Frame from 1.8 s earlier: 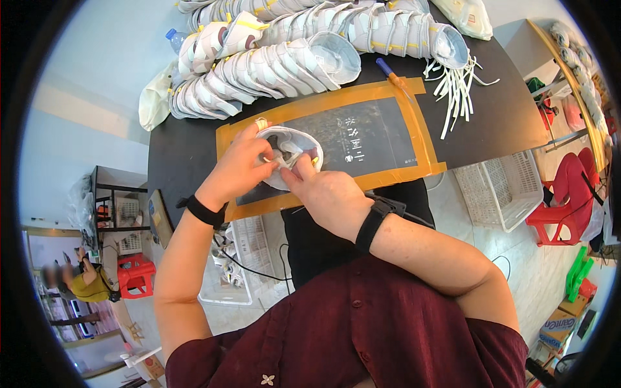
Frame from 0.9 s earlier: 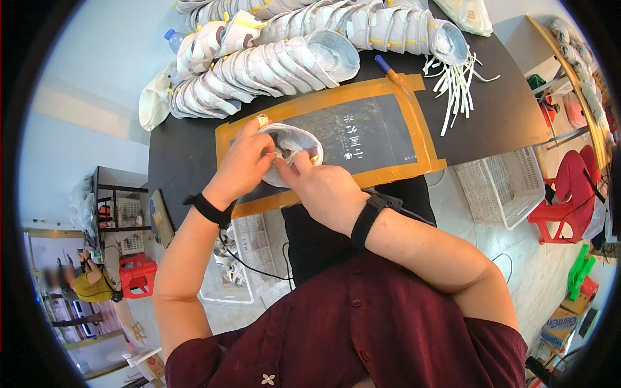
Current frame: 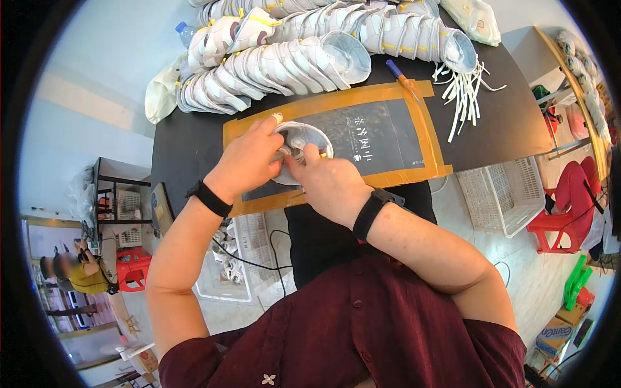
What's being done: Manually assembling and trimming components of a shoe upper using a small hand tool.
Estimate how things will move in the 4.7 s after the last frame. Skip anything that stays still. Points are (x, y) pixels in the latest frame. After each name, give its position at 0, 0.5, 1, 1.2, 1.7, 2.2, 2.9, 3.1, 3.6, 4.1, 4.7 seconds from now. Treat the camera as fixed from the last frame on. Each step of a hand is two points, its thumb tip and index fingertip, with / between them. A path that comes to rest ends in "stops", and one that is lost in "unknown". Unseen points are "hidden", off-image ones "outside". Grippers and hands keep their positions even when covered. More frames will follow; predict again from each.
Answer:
white and grey shoe upper: (301, 150) (302, 151) (303, 147) (303, 148) (302, 148) (302, 146) (301, 146) (301, 145) (303, 144) (300, 140) (300, 138)
left hand: (275, 162)/(276, 149) (278, 155)/(277, 148) (277, 148)/(275, 143) (277, 149)/(275, 144) (276, 151)/(279, 139) (276, 143)/(274, 138) (278, 145)/(277, 141) (281, 143)/(280, 138) (281, 145)/(282, 137) (277, 138)/(277, 133) (278, 132)/(277, 129)
right hand: (312, 184)/(294, 156) (312, 183)/(294, 157) (309, 177)/(297, 156) (310, 179)/(296, 158) (310, 179)/(297, 156) (306, 176)/(298, 154) (306, 177)/(295, 151) (309, 178)/(292, 148) (305, 173)/(298, 150) (304, 170)/(300, 156) (307, 168)/(300, 146)

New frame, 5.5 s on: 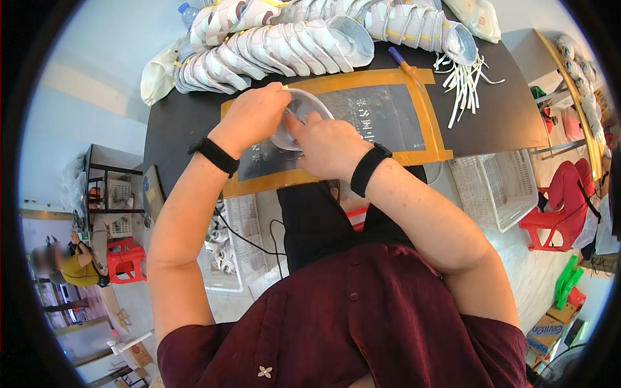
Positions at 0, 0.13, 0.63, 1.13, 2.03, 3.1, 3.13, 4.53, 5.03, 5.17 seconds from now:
white and grey shoe upper: (300, 116) (300, 117) (301, 114) (299, 115) (352, 224) (336, 211) (331, 210) hidden hidden hidden
white and grey shoe upper: (347, 42) (347, 42) (347, 42) (347, 42) (347, 42) (347, 42) (347, 42) (359, 15) (333, 134) (344, 140)
left hand: (281, 107)/(278, 106) (281, 107)/(279, 106) (283, 106)/(281, 104) (273, 107)/(281, 102) (315, 206)/(331, 204) (335, 244)/(323, 200) (330, 241)/(316, 199) (316, 228)/(316, 211) (304, 144)/(309, 118) (321, 151)/(318, 122)
right hand: (311, 151)/(293, 123) (309, 150)/(295, 121) (306, 149)/(298, 122) (307, 150)/(290, 122) (379, 234)/(379, 222) (350, 216)/(340, 215) (346, 216)/(339, 219) (389, 15)/(389, 9) (386, 147)/(374, 113) (382, 153)/(383, 98)

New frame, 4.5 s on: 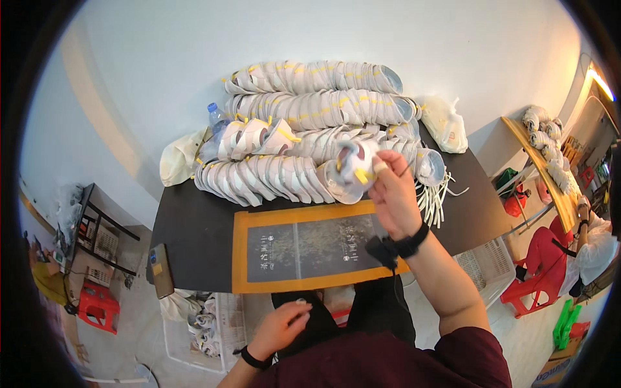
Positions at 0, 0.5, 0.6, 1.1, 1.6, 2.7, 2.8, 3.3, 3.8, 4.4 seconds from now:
white and grey shoe upper: (355, 165) (330, 255) (338, 260) (343, 273) (335, 266) (322, 257) (319, 259) (321, 257) (287, 239) (293, 243)
white flat shoelace: hidden hidden hidden hidden (413, 244) (347, 250) (344, 252) (342, 249) (319, 241) (328, 246)
left hand: (308, 322)/(309, 310) (309, 262)/(312, 241) (320, 267)/(318, 244) (321, 277)/(317, 275) (319, 271)/(322, 263) (317, 266)/(317, 258) (317, 268)/(316, 260) (324, 271)/(319, 261) (281, 247)/(275, 240) (282, 247)/(279, 238)
right hand: (377, 163)/(377, 155) (367, 265)/(360, 238) (364, 269)/(367, 227) (352, 271)/(359, 252) (407, 249)/(404, 238) (337, 263)/(339, 261) (334, 264)/(336, 263) (335, 264)/(336, 262) (351, 252)/(355, 246) (377, 202)/(377, 197)

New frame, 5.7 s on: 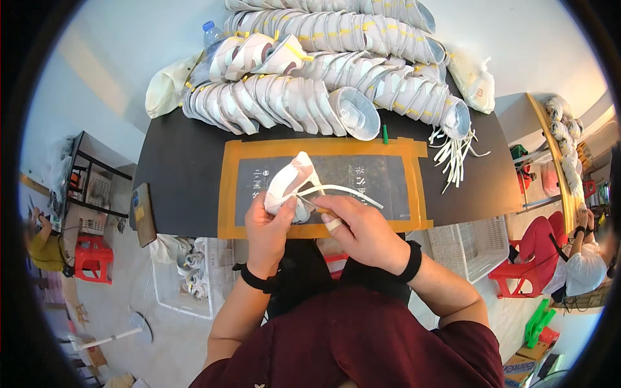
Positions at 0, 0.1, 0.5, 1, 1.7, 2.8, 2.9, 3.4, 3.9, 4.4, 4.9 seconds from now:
white and grey shoe upper: (292, 186) (292, 187) (296, 189) (301, 192) (293, 190) (290, 188) (291, 186) (305, 190) (305, 214) (274, 202) (296, 206)
awl with blue and orange handle: (328, 210) (327, 212) (333, 216) (339, 210) hidden hidden hidden hidden hidden (381, 237) (325, 227)
white flat shoelace: (337, 188) (338, 188) (341, 188) (315, 201) (341, 250) (337, 253) (316, 224) (317, 219) (324, 222) (296, 215) (303, 211)
left hand: (290, 201)/(287, 192) (291, 203)/(287, 192) (296, 204)/(292, 194) (297, 203)/(296, 194) (282, 194)/(287, 190) (281, 194)/(286, 188) (286, 193)/(291, 186) (292, 198)/(296, 194) (306, 215)/(307, 207) (264, 206)/(267, 198) (290, 216)/(292, 208)
right hand: (327, 219)/(318, 200) (327, 224)/(319, 203) (335, 224)/(323, 206) (336, 215)/(325, 207) (312, 209)/(306, 203) (300, 205)/(298, 200) (293, 198)/(292, 199) (325, 203)/(321, 194) (343, 218)/(339, 207) (389, 240)/(388, 228) (329, 227)/(324, 218)

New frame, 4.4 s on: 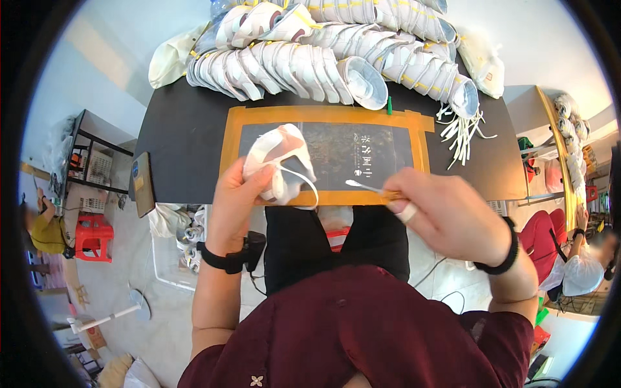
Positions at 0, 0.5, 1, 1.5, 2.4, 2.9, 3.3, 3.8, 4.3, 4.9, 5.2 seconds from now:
white and grey shoe upper: (278, 163) (301, 169) (299, 167) (299, 166) (300, 167) (307, 166) (313, 161) (290, 168) (315, 192) (308, 208) (307, 209)
awl with blue and orange handle: (393, 195) (333, 187) (330, 183) (327, 180) (327, 181) (346, 200) (364, 218) (388, 243) (340, 204) (347, 205) (345, 209)
white flat shoelace: (301, 178) (308, 174) (320, 186) (315, 186) (318, 187) (319, 195) (325, 212) (316, 203) hidden hidden hidden
left hand: (268, 167)/(271, 160) (294, 178)/(297, 171) (290, 169)/(294, 164) (289, 166)/(291, 162) (291, 165)/(294, 163) (297, 171)/(295, 166) (303, 179)/(301, 170) (282, 178)/(282, 172) (307, 224)/(320, 214) (296, 226)/(307, 222) (299, 225)/(309, 224)
right hand: (398, 206)/(397, 193) (334, 191)/(329, 182) (328, 187)/(324, 176) (328, 185)/(319, 175) (337, 192)/(328, 179) (332, 191)/(327, 179) (330, 192)/(326, 174) (395, 254)/(391, 238) (335, 210)/(310, 192) (341, 211)/(329, 203) (332, 216)/(321, 206)

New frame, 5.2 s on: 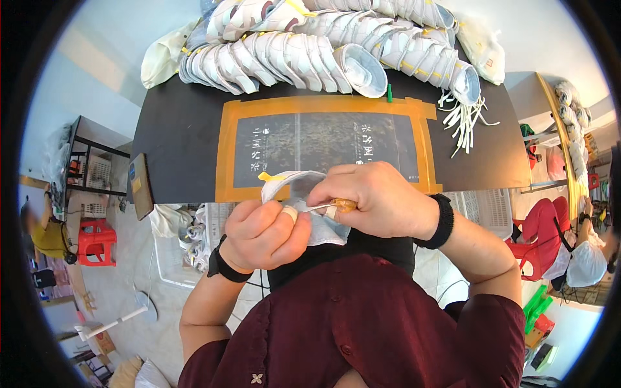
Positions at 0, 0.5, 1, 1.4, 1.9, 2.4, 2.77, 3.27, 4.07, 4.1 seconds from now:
white and grey shoe upper: (306, 206) (302, 202) (289, 160) (286, 157) (287, 159) (288, 159) (286, 158) (286, 158) (290, 154) (290, 154)
awl with blue and orange handle: (344, 204) (339, 192) (350, 140) (318, 168) (310, 173) (311, 176) (308, 175) (306, 175) hidden hidden
white flat shoelace: hidden hidden (324, 200) (305, 182) (311, 189) (314, 194) (313, 196) (314, 196) (321, 214) (321, 214)
left hand: (298, 222)/(308, 221) (289, 219)/(301, 216) (281, 170)/(283, 163) (277, 166)/(279, 157) (279, 168)/(282, 160) (281, 169)/(282, 156) (278, 169)/(278, 155) (277, 169)/(279, 158) (278, 175)/(275, 170) (278, 175)/(275, 169)
right hand: (332, 211)/(319, 202) (321, 204)/(316, 188) (343, 149)/(343, 134) (317, 173)/(309, 157) (311, 178)/(295, 170) (313, 182)/(295, 172) (312, 182)/(295, 171) (307, 179)/(292, 169) (302, 175)/(298, 171) (302, 176)/(299, 172)

